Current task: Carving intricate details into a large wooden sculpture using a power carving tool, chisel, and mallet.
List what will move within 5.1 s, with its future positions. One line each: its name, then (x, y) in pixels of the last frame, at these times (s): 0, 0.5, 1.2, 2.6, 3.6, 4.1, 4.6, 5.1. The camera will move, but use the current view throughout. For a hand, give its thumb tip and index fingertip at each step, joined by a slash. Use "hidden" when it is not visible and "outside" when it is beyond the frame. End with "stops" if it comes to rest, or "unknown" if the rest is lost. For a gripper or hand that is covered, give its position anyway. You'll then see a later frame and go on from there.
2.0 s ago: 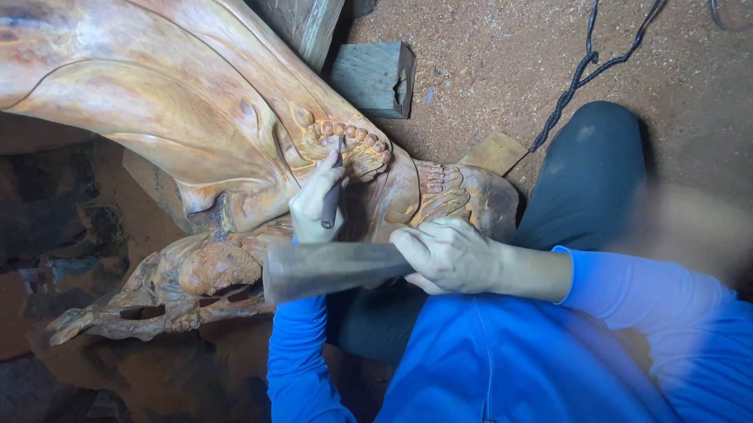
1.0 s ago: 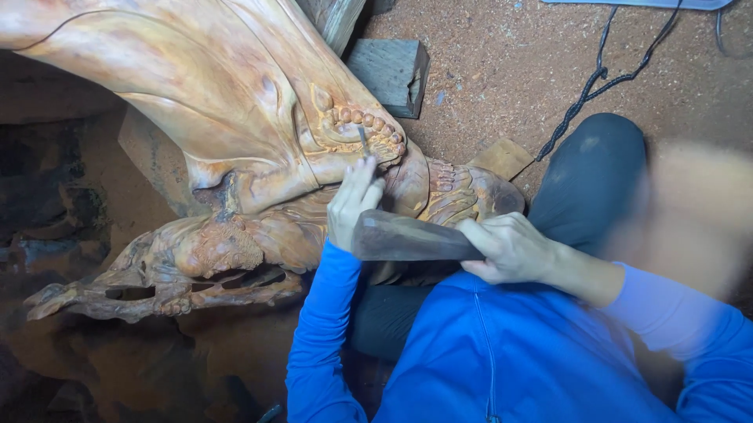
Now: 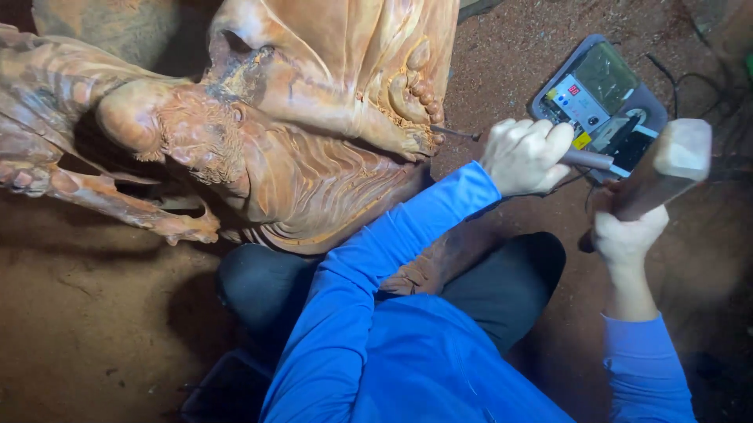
wooden mallet: (647, 188) (624, 132) (622, 179) (626, 208) (564, 188) (568, 194) (637, 205) (685, 106)
thin metal chisel with dark handle: (524, 147) (514, 100) (460, 111) (475, 144) (449, 121) (457, 133) (506, 147) (543, 88)
left hand: (574, 158)/(560, 139) (551, 97)/(543, 80) (501, 110)/(485, 116) (531, 153)/(502, 156) (491, 115)/(471, 131) (496, 132)/(484, 137) (558, 136)/(534, 147) (593, 88)/(597, 64)
right hand: (603, 202)/(617, 181) (594, 160)/(607, 130) (581, 146)/(601, 141) (591, 202)/(622, 187) (532, 209)/(586, 160) (546, 203)/(573, 177) (601, 191)/(611, 178) (629, 135)/(653, 109)

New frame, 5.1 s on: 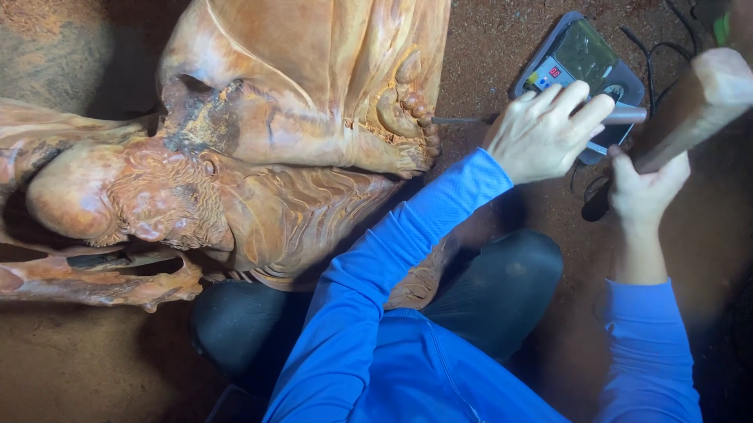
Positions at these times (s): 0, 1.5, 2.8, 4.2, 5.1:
wooden mallet: (671, 129) (654, 102) (574, 174) (675, 131) (613, 232)
thin metal chisel with dark handle: (541, 118) (537, 95) outside (548, 114) (477, 203)
left hand: (593, 120)/(601, 98) (572, 101)/(579, 72) outside (604, 86)/(596, 88) (520, 193)/(499, 212)
right hand: (616, 155)/(640, 130) (639, 137)/(666, 96) (559, 189)/(579, 179) (642, 156)/(660, 143) (598, 198)/(638, 195)

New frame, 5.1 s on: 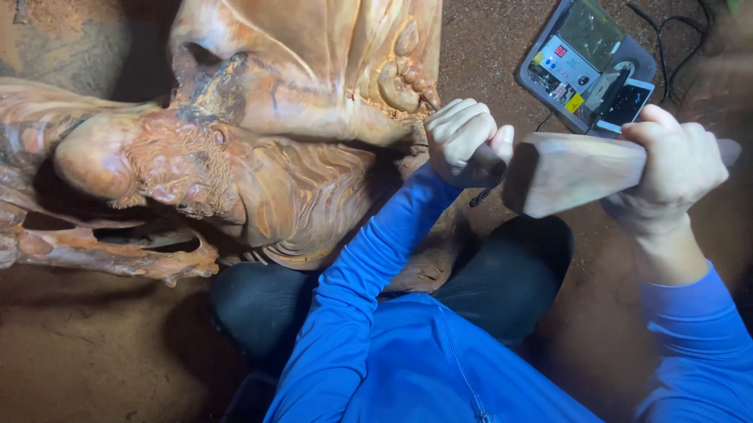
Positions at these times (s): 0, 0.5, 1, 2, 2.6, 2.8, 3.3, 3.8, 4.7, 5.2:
wooden mallet: (606, 167) (597, 178) (637, 187) (667, 145) (642, 111) (681, 97) (631, 109) (607, 136) (643, 109) (643, 85)
thin metal chisel with dark handle: (465, 141) (447, 160) (468, 115) (541, 142) (525, 109) (527, 107) (509, 113) (456, 127) (516, 114) (505, 95)
left hand: (505, 126)/(486, 147) (471, 149)/(474, 119) (463, 144)/(458, 120) (576, 149)/(595, 123) (584, 115)/(558, 99) (585, 115)/(555, 101) (561, 123)/(533, 107) (506, 125)/(477, 133) (564, 111)/(554, 100) (552, 91)/(544, 70)
right hand: (588, 136)/(627, 126) (622, 134)/(630, 133) (668, 138)/(683, 143) (653, 147)/(664, 138) (624, 145)/(639, 125) (631, 132)/(642, 113) (626, 135)/(644, 115) (596, 122)/(637, 108) (615, 140)/(632, 116) (608, 124)/(625, 104)

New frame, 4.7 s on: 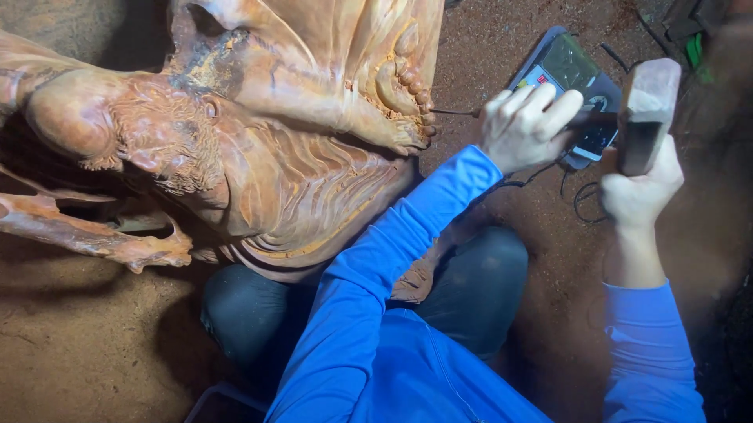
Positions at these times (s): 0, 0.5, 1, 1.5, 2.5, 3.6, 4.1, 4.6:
wooden mallet: (641, 129) (642, 109) (688, 139) (691, 139) (611, 160) (593, 256) (573, 268) (539, 242)
thin metal chisel with dark handle: (527, 116) (516, 101) (523, 127) (523, 118) (525, 122) (491, 161) (478, 166) (465, 170)
left hand: (573, 118)/(566, 104) (560, 102)/(557, 79) (555, 131)/(561, 121) (555, 115)/(559, 109) (594, 110)/(565, 123) (546, 162)/(522, 172) (524, 176)/(504, 185) (509, 184)/(479, 188)
right hand: (612, 157)/(631, 135) (606, 143)/(623, 125) (624, 159)/(641, 144) (624, 162)/(641, 145) (600, 176)/(629, 157) (558, 235)/(591, 203) (557, 214)/(578, 205) (547, 218)/(555, 227)

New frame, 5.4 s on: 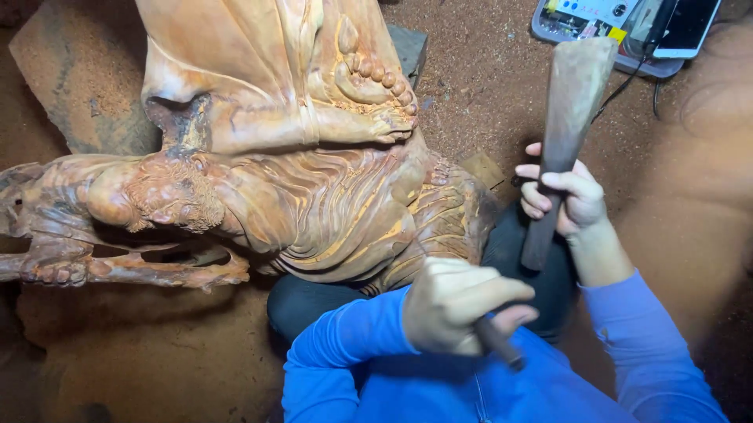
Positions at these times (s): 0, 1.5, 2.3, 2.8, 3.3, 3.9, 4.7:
wooden mallet: (562, 153) (565, 221) (624, 79) (608, 66) (598, 22) (579, 30) (492, 88)
thin metal chisel with dark handle: (468, 308) (492, 366) (474, 91) (457, 89) (452, 78) (383, 100) (354, 117)
left hand: (520, 316)/(516, 299) (546, 373)/(525, 343) (523, 52)/(505, 73) (489, 48)/(479, 71) (475, 31)/(472, 47) (397, 67)/(403, 94) (406, 109)/(396, 92)
right hand: (551, 180)/(535, 145) (521, 273)/(516, 256) (612, 126)/(611, 98) (615, 105)/(623, 80) (619, 70)/(625, 36) (575, 59)/(577, 5) (512, 75)/(504, 53)

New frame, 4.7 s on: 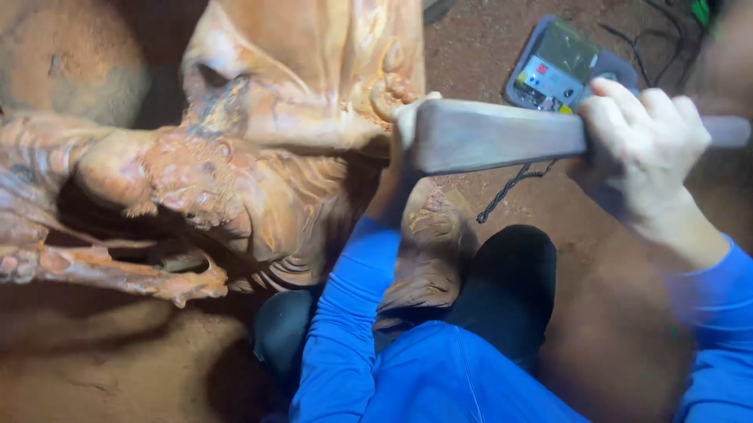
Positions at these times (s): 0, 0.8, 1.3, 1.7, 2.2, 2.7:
wooden mallet: (559, 134) (611, 141) (658, 123) (594, 138) (621, 183) (649, 201)
thin metal chisel with dark handle: (406, 123) (521, 131) (513, 119) (492, 135) (474, 156) (467, 154)
left hand: (467, 131)/(459, 112) (581, 108)/(548, 123) (561, 88)/(534, 111) (531, 108)/(515, 130) (514, 134)/(502, 148) (503, 138)/(492, 153)
right hand: (579, 128)/(586, 105) (610, 176)/(622, 165) (627, 161)/(635, 144) (601, 148)/(625, 125) (587, 164)/(613, 145) (590, 159)/(603, 157)

